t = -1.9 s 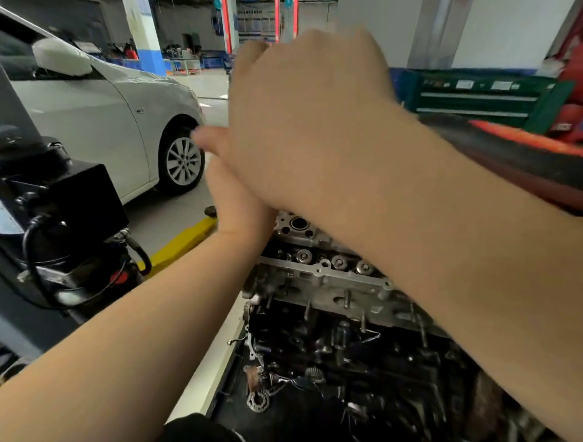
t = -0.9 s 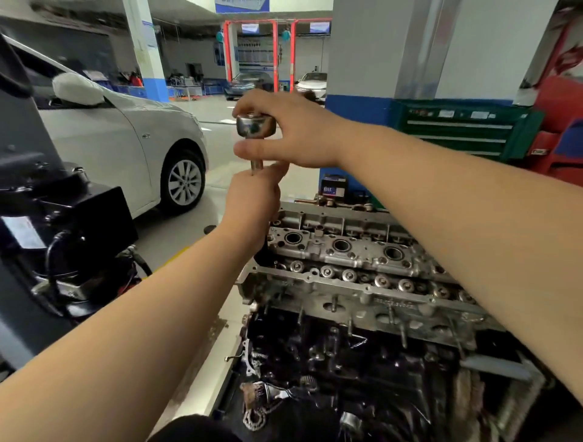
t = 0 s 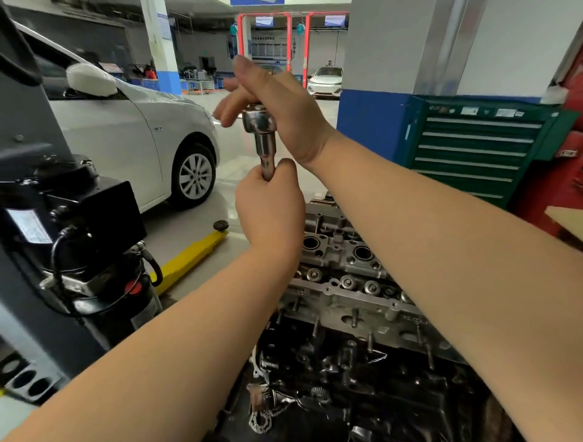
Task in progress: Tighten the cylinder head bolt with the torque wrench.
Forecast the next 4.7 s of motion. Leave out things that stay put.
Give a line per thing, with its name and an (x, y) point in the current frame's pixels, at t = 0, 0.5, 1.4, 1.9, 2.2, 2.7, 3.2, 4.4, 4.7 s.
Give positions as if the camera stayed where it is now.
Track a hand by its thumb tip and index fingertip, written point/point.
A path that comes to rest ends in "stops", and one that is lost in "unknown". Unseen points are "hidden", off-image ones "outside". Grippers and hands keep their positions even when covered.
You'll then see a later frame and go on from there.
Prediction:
ratchet torque wrench with black and red grip: (258, 119) (422, 140) (414, 111) (422, 112) (432, 107) (352, 114) outside outside outside
steel extension bar with bit socket: (267, 168) (273, 170) (283, 175) (280, 175) (277, 176) (283, 178) (278, 184) (268, 179) (312, 120)
left hand: (287, 170)/(288, 193) (277, 162)/(283, 166) (297, 180)/(292, 202) (304, 173)/(294, 201) (303, 173)/(291, 206) (309, 172)/(295, 207) (306, 176)/(297, 213) (297, 156)/(279, 189) (355, 84)/(333, 127)
right hand: (242, 72)/(234, 130) (232, 143)/(312, 133) (259, 86)/(316, 135) (258, 123)/(299, 110) (241, 121)/(304, 128) (249, 77)/(284, 125) (508, 198)/(492, 168) outside outside

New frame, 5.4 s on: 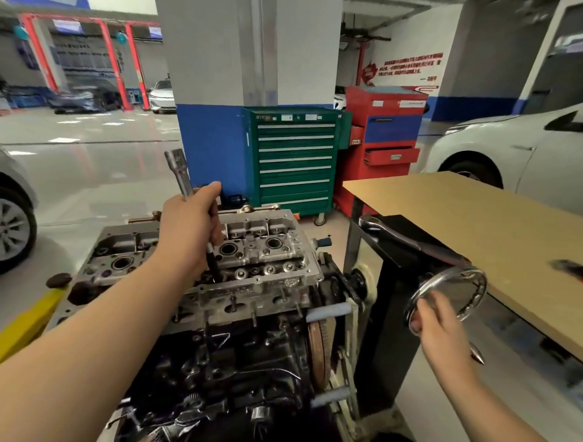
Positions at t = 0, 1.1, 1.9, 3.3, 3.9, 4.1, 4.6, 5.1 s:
steel extension bar with bit socket: (194, 211) (185, 217) (180, 217) (157, 194) (85, 181) (70, 184) (97, 178) (80, 180)
left hand: (218, 187)/(209, 214) (204, 190)/(197, 213) (200, 193)/(191, 214) (178, 163)/(171, 192) (104, 144)/(113, 171) (85, 153)/(102, 176) (96, 239)/(99, 231) (96, 222)/(100, 225)
right hand: (417, 298)/(414, 290) (412, 335)/(414, 321) (443, 289)/(451, 291) (453, 303)/(471, 298) (97, 211)/(102, 196) (71, 221)/(62, 203) (80, 198)/(79, 184) (67, 203)/(68, 187)

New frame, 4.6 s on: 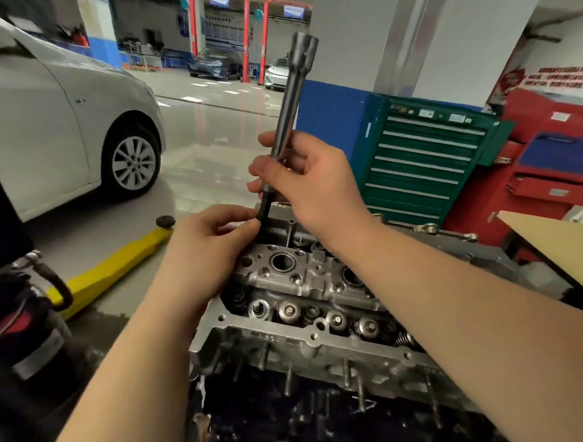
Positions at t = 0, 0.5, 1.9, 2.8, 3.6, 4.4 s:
steel extension bar with bit socket: (281, 141) (266, 140) (264, 143) (257, 141) (262, 120) (269, 23)
left hand: (253, 221)/(259, 212) (265, 202)/(263, 205) (260, 197)/(268, 189) (275, 177)/(270, 168) (271, 168)/(278, 174) (283, 189)/(283, 159)
right hand: (257, 163)/(261, 144) (244, 167)/(251, 146) (260, 155)/(250, 147) (243, 112)/(246, 108) (244, 36)/(247, 75) (244, 32)/(244, 65)

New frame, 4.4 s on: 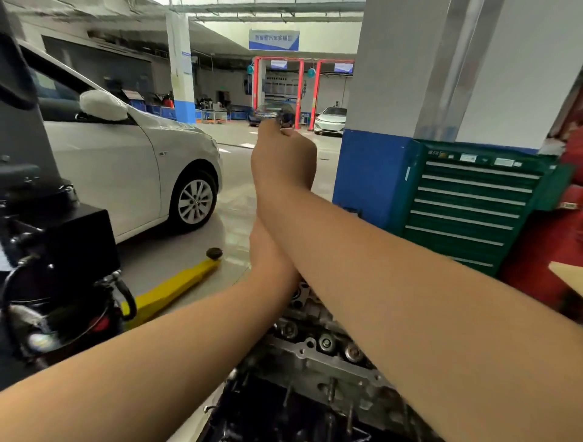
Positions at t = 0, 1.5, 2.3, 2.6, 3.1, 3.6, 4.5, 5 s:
ratchet torque wrench with black and red grip: hidden hidden hidden outside outside (367, 153) (318, 125) (310, 125)
steel extension bar with bit socket: (285, 123) (275, 207) (278, 213) (281, 209) (276, 209) (283, 191) (278, 190) (275, 190)
left hand: (297, 233)/(298, 210) (304, 187)/(282, 187) (289, 145)/(276, 193) (278, 136)/(275, 193) (264, 140)/(280, 197) (275, 148)/(283, 197) (274, 150)/(275, 199) (271, 153)/(275, 196)
right hand: (268, 131)/(264, 153) (275, 147)/(273, 157) outside outside (530, 214)/(527, 215) (282, 93)/(279, 129) (273, 109)/(274, 130) (267, 102)/(279, 128)

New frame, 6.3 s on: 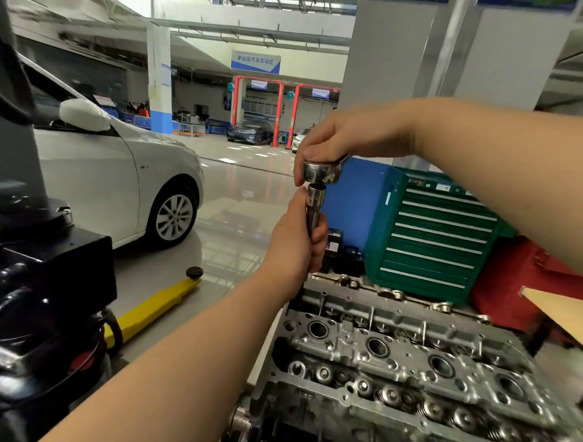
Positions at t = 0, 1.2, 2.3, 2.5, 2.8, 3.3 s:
ratchet torque wrench with black and red grip: (326, 170) (413, 184) (310, 174) (403, 176) (380, 174) (420, 187)
steel extension bar with bit socket: (311, 228) (301, 243) (304, 247) stops
left hand: (304, 190)/(310, 235) (301, 232)/(315, 233) (329, 314)/(319, 267) (329, 291)/(298, 244) (274, 257)/(303, 261) (276, 257)/(302, 253)
right hand: (301, 157)/(298, 181) (283, 154)/(316, 175) (297, 144)/(291, 185) (290, 140)/(319, 163) (274, 146)/(303, 190) (266, 162)/(324, 175)

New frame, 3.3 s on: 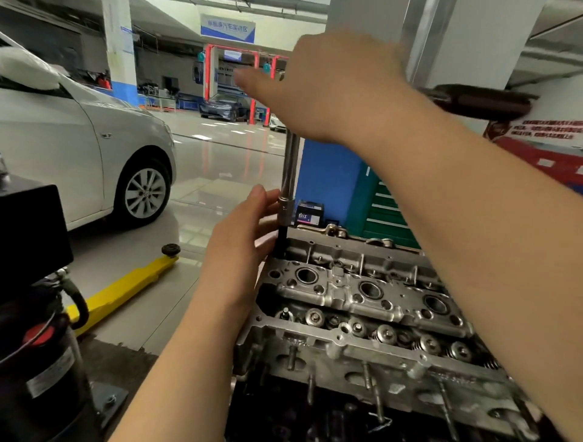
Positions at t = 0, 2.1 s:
right hand: (242, 68)/(313, 88) (283, 212)/(281, 197)

